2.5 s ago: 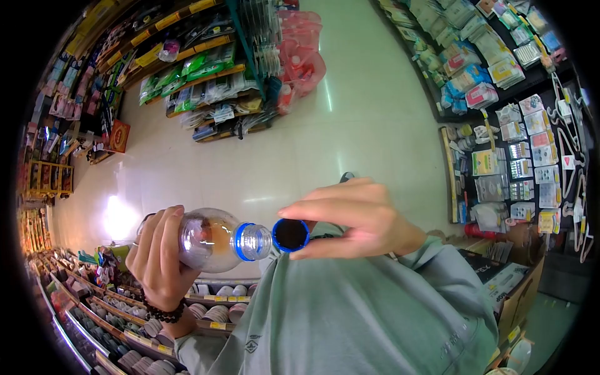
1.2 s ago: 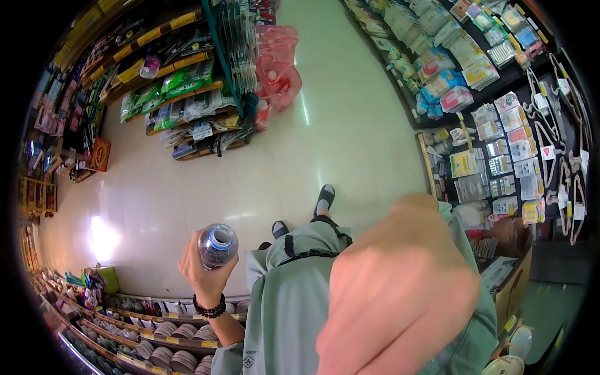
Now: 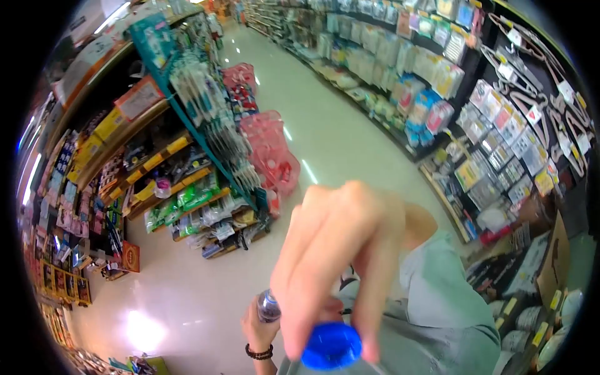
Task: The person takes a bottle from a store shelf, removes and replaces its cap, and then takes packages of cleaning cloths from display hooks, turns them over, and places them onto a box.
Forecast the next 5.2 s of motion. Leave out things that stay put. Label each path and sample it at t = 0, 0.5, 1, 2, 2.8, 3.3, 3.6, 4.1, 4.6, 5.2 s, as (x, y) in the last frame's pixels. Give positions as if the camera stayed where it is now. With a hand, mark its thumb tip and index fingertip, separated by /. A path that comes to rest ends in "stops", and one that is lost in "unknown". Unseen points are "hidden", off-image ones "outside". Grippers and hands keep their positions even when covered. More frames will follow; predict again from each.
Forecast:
clear plastic Pepsi bottle: (269, 307) (298, 239) (321, 188) (317, 162) (182, 140) (123, 113) (119, 98) (104, 83) (71, 81) (66, 140)
blue bottle cap: (331, 346) (402, 156) (393, 142) (385, 129) (306, 171) (282, 179) hidden hidden hidden hidden
left hand: (284, 312)/(260, 298) (309, 248)/(293, 225) (335, 196)/(317, 177) (330, 170)/(313, 147) (182, 143)/(167, 123) (132, 116)/(113, 106) (158, 101)/(100, 76) (142, 87)/(85, 60) (90, 79)/(61, 75) (75, 145)/(55, 139)
right hand: (373, 360)/(294, 348) (423, 172)/(387, 148) (454, 94)/(432, 83) (394, 138)/(379, 125) (315, 162)/(300, 174) (286, 174)/(274, 183) (290, 176)/(279, 183) (286, 175)/(275, 180) (276, 179)/(268, 184) (273, 193)/(265, 196)

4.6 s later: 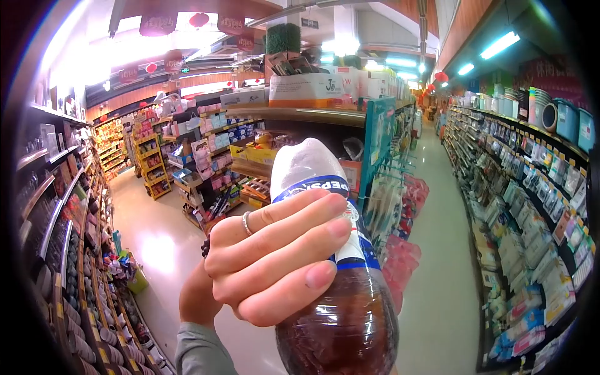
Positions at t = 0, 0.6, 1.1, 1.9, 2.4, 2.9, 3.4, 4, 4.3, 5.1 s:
clear plastic Pepsi bottle: (326, 251) (272, 265) (253, 304) (262, 342) (269, 342) (272, 352) (275, 341) (271, 333) (271, 317) (287, 267)
blue bottle cap: hidden hidden (345, 346) (259, 328) (262, 321) (271, 334) (276, 327) (276, 313) (279, 293) (287, 224)
left hand: (346, 256)/(324, 259) (275, 269)/(257, 258) (255, 293)/(243, 279) (263, 336)/(256, 320) (273, 345)/(269, 324) (274, 361)/(277, 335) (276, 346)/(270, 324) (271, 343)/(264, 317) (275, 328)/(266, 303) (287, 288)/(299, 260)
right hand: (379, 341)/(370, 337) (365, 345)/(358, 339) (346, 347)/(336, 343) (260, 339)/(251, 316) (276, 333)/(261, 322) (275, 337)/(278, 327) (276, 324)/(277, 316) (275, 319)/(284, 311) (274, 295)/(286, 294) (278, 236)/(297, 226)

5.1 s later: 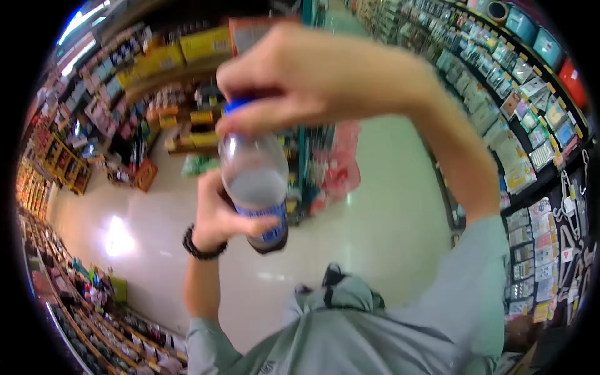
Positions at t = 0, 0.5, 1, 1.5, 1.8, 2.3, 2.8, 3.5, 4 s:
clear plastic Pepsi bottle: (255, 186) outside outside outside outside outside hidden hidden hidden
blue bottle cap: (240, 106) outside hidden hidden hidden hidden hidden hidden hidden
left hand: (275, 221)/(267, 165) (328, 0)/outside unknown

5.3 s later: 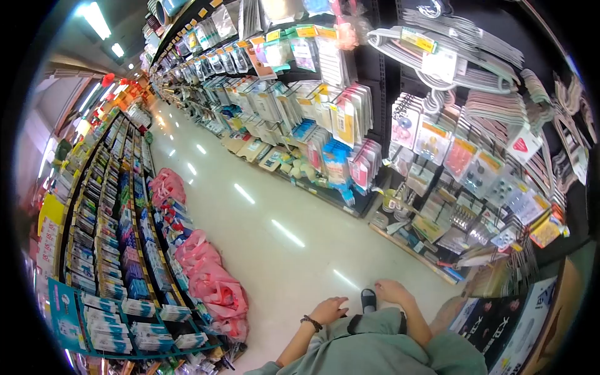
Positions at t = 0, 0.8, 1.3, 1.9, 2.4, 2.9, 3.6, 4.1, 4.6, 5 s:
white and blue package of cleaning cloths: hidden hidden (266, 102) (266, 102) (266, 102) (266, 102) (251, 116) (231, 127) (227, 151) (235, 162)
left hand: (345, 308)/(344, 299) (308, 234)/(307, 230) (261, 191)/(259, 187) (234, 165)/(233, 164) (233, 128)/(234, 125) (240, 107)/(242, 104) (240, 115)/(243, 114) (221, 121)/(224, 121) (217, 138)/(220, 142) (229, 145)/(231, 149)
right hand: (375, 290)/(375, 287) (316, 221)/(317, 222) (272, 195)/(275, 197) (234, 152)/(235, 154) (252, 117)/(257, 115) (261, 106)/(268, 106) (244, 113)/(247, 115) (224, 128)/(228, 129) (214, 155)/(219, 156) (218, 165)/(223, 167)

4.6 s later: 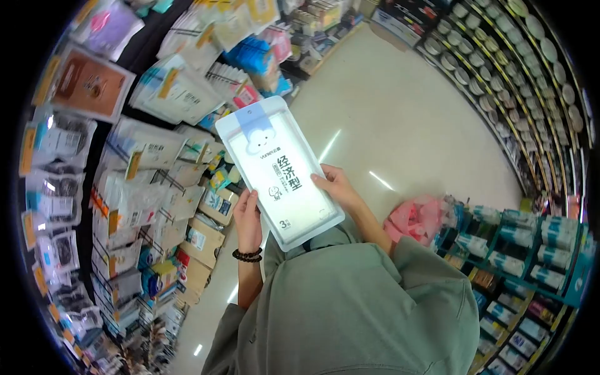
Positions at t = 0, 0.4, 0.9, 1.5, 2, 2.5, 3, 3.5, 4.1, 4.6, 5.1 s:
white and blue package of cleaning cloths: (278, 172) (322, 123) (342, 48) (383, 35) (407, 5) (445, 23) (460, 5) outside outside outside outside
left hand: (253, 193)/(260, 187) (295, 127)/(300, 124) (311, 44)/(318, 43) (364, 23)/(368, 23) outside (442, 19)/(447, 19) outside outside outside outside outside
right hand: (312, 176)/(306, 173) (352, 135)/(346, 133) (368, 63)/(366, 61) (405, 48)/(403, 48) (427, 20)/(432, 20) (450, 29)/(437, 24) (464, 12)/(455, 5) outside outside outside outside

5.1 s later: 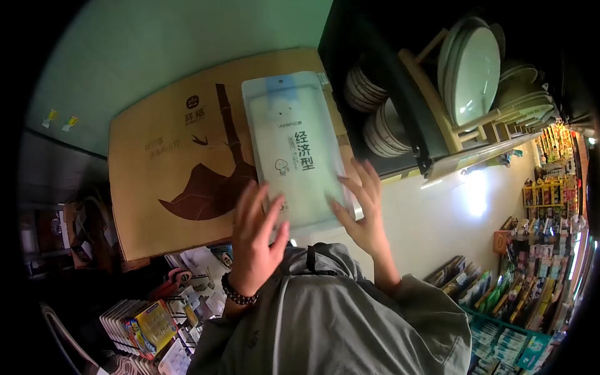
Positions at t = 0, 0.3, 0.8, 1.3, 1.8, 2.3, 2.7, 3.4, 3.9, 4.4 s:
left hand: (281, 224)/(280, 196) (295, 231)/(299, 203) (296, 218)/(301, 194) (383, 334)/(392, 331) outside outside outside outside outside outside
right hand: (336, 204)/(340, 179) (322, 207)/(320, 190) (349, 243)/(348, 235) (386, 339)/(386, 331) outside outside outside outside outside outside

